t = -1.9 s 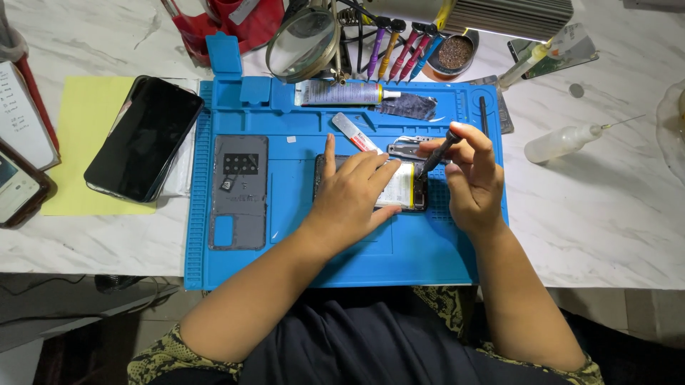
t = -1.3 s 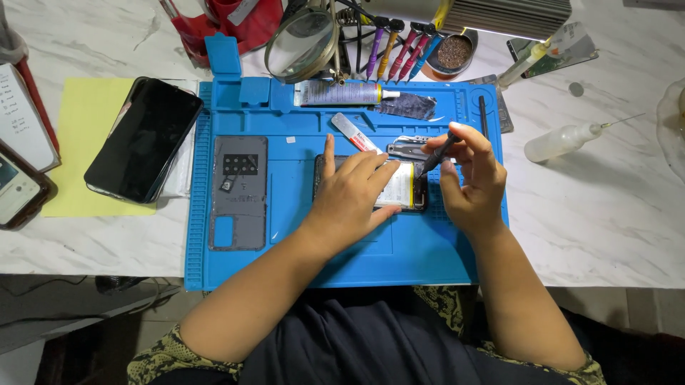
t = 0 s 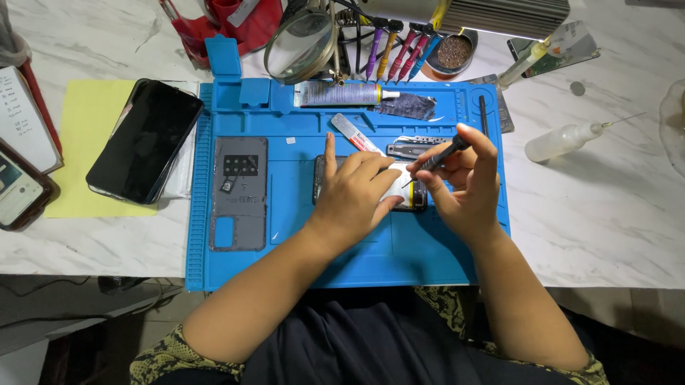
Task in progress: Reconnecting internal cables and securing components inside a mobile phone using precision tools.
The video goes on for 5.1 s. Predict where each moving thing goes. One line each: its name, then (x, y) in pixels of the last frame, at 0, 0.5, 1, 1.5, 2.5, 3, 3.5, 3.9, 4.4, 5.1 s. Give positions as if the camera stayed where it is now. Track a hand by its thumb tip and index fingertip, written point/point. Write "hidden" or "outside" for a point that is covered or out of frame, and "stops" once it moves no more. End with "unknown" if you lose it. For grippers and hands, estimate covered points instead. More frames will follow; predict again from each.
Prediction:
black precision screwdriver: (438, 159) (452, 149) (446, 149) (443, 151) (444, 154) (442, 152) (445, 148) (444, 150) (448, 148) (450, 149)
left hand: (401, 200)/(396, 172) (394, 188)/(388, 189) stops
right hand: (420, 170)/(465, 122) (433, 161)/(470, 120) (428, 160)/(463, 122) (428, 160)/(464, 123) (423, 161)/(466, 123) (423, 165)/(455, 125) (436, 156)/(461, 118) (439, 155)/(463, 118) (448, 154)/(464, 115) (436, 156)/(464, 119)

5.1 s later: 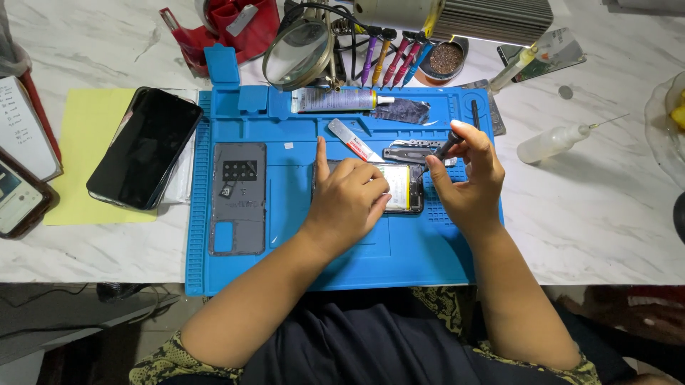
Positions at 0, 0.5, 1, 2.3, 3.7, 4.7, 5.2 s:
right hand: (429, 159)/(455, 123) (439, 157)/(456, 122) (434, 156)/(457, 120) (431, 156)/(460, 121) (434, 154)/(461, 117) (435, 155)/(461, 119) (435, 154)/(472, 116)

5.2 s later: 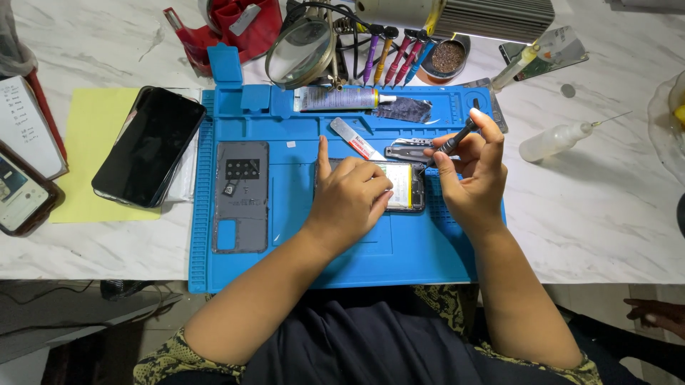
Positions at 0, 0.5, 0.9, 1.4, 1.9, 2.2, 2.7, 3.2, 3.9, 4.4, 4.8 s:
black precision screwdriver: (452, 143) (442, 140) (433, 152) (409, 154) (411, 145) (419, 143) (475, 132) (476, 132) (477, 133) (480, 131) (491, 138)
left hand: (390, 191)/(389, 191) (344, 187)/(345, 185) (241, 180)/(241, 175) (308, 181)/(312, 177) (379, 192)/(381, 188) (394, 183)/(396, 179) (417, 170)/(422, 177) (432, 169)/(428, 179) (425, 168)/(417, 173) (423, 164)/(417, 167) (293, 165)/(285, 177)
right hand: (437, 152)/(473, 115) (443, 156)/(431, 158) (432, 171)/(431, 171) (421, 169)/(424, 174) (420, 171)/(429, 169) (427, 171)/(433, 171) (457, 164)/(460, 164) (458, 164)/(460, 162) (458, 165)/(460, 164) (460, 164)/(460, 162) (477, 152)/(458, 134)

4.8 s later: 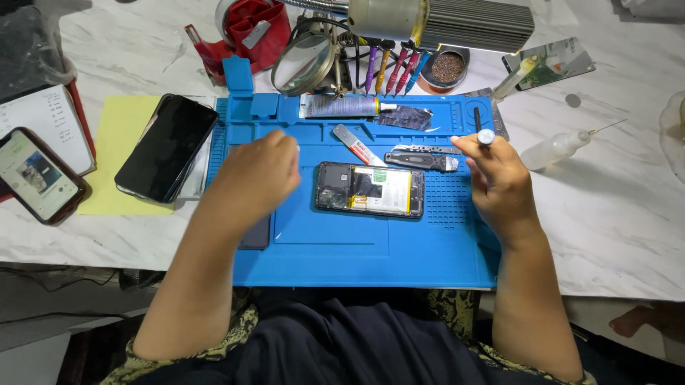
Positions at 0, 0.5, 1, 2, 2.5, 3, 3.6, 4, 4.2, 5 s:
black precision screwdriver: (485, 143) (472, 172) (455, 180) (450, 172) (443, 170) (437, 172) (438, 169) (444, 164) (445, 164) (452, 167)
left hand: (294, 166)/(286, 177) (268, 168)/(267, 171) (404, 214)/(412, 167) (403, 214)/(410, 166) (403, 214)/(410, 170) (403, 214)/(406, 177) stops
right hand: (472, 157)/(452, 139) (452, 179)/(473, 162) (434, 186)/(479, 168) (429, 180)/(474, 162) (424, 185)/(460, 158) (433, 179)/(461, 153) (426, 179)/(460, 150) (439, 174)/(466, 146) (427, 177)/(465, 145) (438, 176)/(476, 146)

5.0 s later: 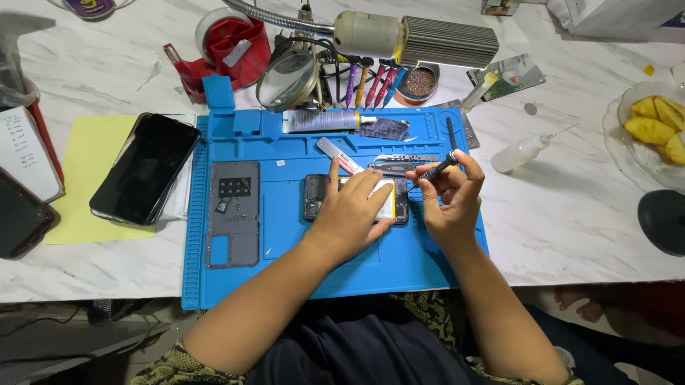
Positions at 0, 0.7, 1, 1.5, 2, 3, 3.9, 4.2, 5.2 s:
black precision screwdriver: (433, 172) (432, 181) (431, 181) (428, 186) (421, 187) (421, 182) (424, 181) (426, 180) (438, 173)
right hand: (420, 181)/(454, 152) (418, 190)/(452, 161) (415, 191)/(450, 162) (411, 195)/(451, 167) (409, 195)/(441, 164) (415, 192)/(439, 162) (411, 193)/(441, 167) (409, 195)/(440, 164) (420, 184)/(454, 153)

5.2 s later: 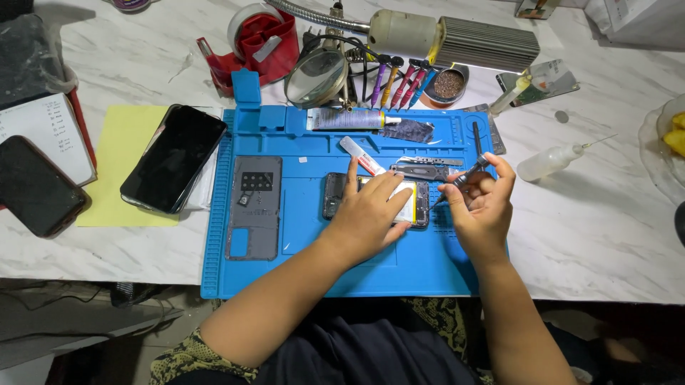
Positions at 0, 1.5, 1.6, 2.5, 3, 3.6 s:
black precision screwdriver: (462, 179) (430, 181) (429, 180) (425, 170) stops
plastic cup of yellow drink with straw: hidden hidden hidden outside (590, 324) outside
left hand: (406, 224)/(408, 192) (406, 200)/(396, 213) (405, 198)/(394, 216) (398, 192)/(395, 214) stops

